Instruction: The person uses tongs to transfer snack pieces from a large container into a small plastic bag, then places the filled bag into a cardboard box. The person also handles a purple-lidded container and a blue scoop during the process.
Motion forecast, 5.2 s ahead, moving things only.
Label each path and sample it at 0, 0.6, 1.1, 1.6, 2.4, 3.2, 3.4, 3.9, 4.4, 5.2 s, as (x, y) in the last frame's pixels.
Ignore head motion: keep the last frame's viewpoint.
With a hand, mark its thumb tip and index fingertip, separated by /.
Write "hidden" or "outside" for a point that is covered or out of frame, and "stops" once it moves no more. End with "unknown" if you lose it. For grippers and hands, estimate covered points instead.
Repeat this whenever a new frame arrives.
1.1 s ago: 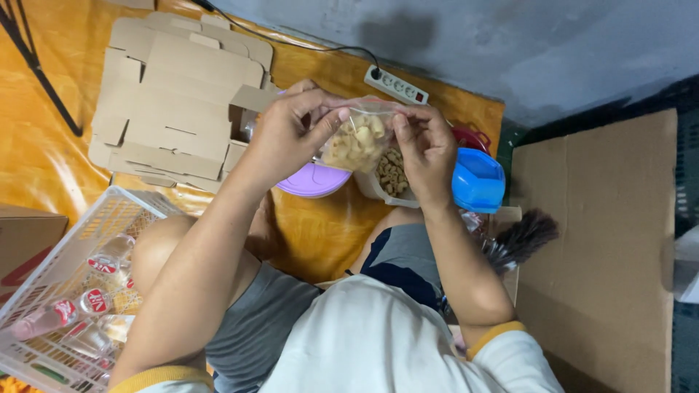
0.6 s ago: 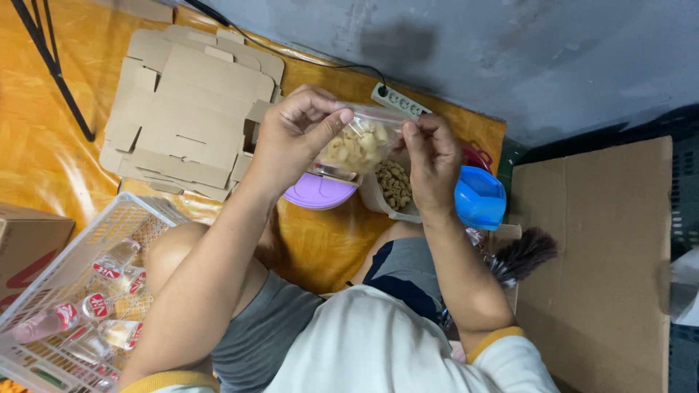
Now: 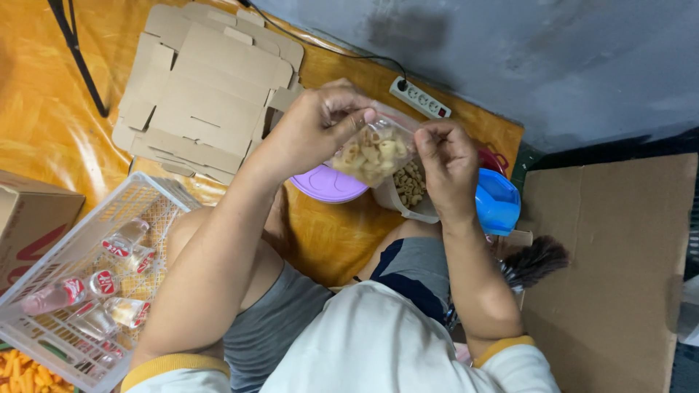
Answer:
small clear plastic bag of snacks: (371, 150) (326, 154) (287, 137) (291, 130) (290, 131) (301, 153) stops
small brown cardboard box: (280, 111) (310, 126) (330, 136) (330, 135) (331, 136) (326, 140) (329, 142) (330, 143) stops
left hand: (371, 116)/(378, 111) (336, 102)/(342, 88) (299, 66)/(294, 68) (293, 79)/(279, 72) (288, 102)/(272, 105) (285, 139)/(271, 123) (302, 155)/(282, 89) (318, 163)/(319, 108) (326, 140)/(320, 120) (323, 152)/(315, 124)
right hand: (424, 132)/(421, 134) (378, 155)/(381, 154) (330, 166)/(333, 158) (300, 179)/(304, 160) (302, 172)/(301, 154) (379, 161)/(391, 146) (376, 164)/(388, 146) (374, 167)/(387, 144) (349, 172)/(353, 154) (348, 167)/(351, 168)

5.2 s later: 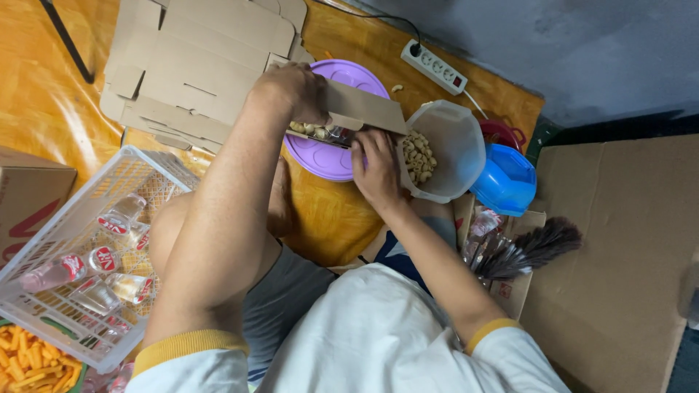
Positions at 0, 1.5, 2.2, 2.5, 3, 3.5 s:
left hand: (330, 125)/(321, 93) (316, 139)/(313, 70) (316, 135)/(311, 72) (311, 133)/(314, 71) (311, 132)/(313, 71) (316, 124)/(312, 71)
right hand: (357, 143)/(360, 143) (352, 145)/(355, 136) (341, 145)/(344, 136) (343, 144)/(344, 136) (337, 146)/(340, 140) (339, 145)/(339, 150)

